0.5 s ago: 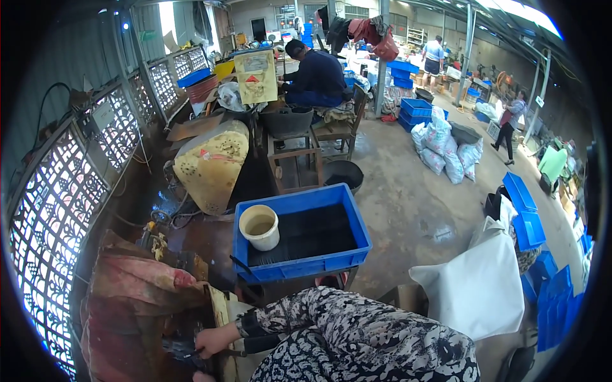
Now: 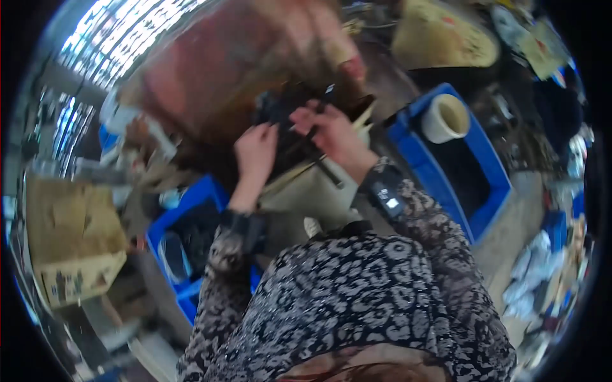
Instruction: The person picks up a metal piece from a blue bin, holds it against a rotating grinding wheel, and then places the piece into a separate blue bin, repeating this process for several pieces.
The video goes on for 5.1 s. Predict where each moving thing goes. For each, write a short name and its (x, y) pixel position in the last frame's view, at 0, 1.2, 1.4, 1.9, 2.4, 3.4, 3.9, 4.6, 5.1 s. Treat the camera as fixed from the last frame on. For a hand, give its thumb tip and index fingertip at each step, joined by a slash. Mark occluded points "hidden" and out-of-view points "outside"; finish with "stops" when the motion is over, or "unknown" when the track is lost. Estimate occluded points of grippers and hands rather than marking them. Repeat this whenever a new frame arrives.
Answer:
bunch of dark metal strips: (324, 98) (296, 112) (297, 110) (284, 115) (344, 174) (349, 164) (345, 181) (262, 38) (252, 43)
thin dark metal blade blanks: (267, 112) (277, 143) (277, 142) (268, 147) (268, 131) (269, 136) (241, 138) (256, 145) (253, 148)
hinged metal clamp with lever handle: (304, 145) (304, 145) (304, 145) (304, 145) (304, 145) (304, 145) (288, 141) (279, 104) (273, 107)
left hand: (275, 129)/(271, 127) (275, 162)/(275, 142) (275, 162)/(271, 140) (270, 166)/(271, 154) (263, 145)/(265, 137) (263, 150)/(271, 142) (244, 163)/(248, 146) (257, 172)/(260, 153) (253, 172)/(259, 155)
right hand: (310, 120)/(309, 107) (291, 119)/(294, 121) (290, 121)/(297, 125) (277, 129)/(277, 133) (336, 186)/(331, 181) (354, 164)/(337, 169) (336, 191)/(328, 176) (250, 55)/(256, 50) (247, 57)/(262, 54)

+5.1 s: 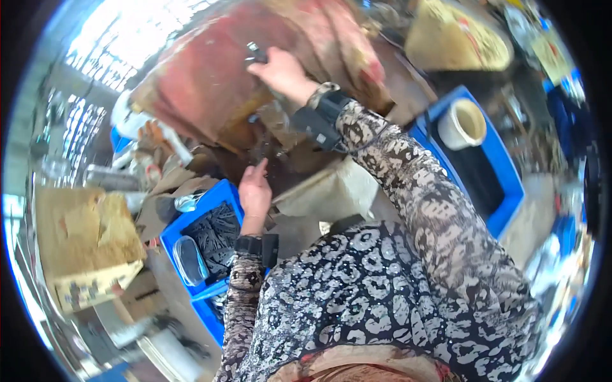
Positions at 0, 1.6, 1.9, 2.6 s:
bunch of dark metal strips: (257, 53) (414, 119) (434, 126) (416, 127)
hinged metal clamp with lever handle: (278, 117) (293, 119) stops
left hand: (260, 178)/(267, 162) (251, 183)/(256, 168) (256, 174)/(260, 162) (253, 189)/(258, 176)
right hand: (252, 68)/(268, 64) (415, 127)/(413, 127) (431, 131)/(433, 127) (419, 131)/(419, 131)

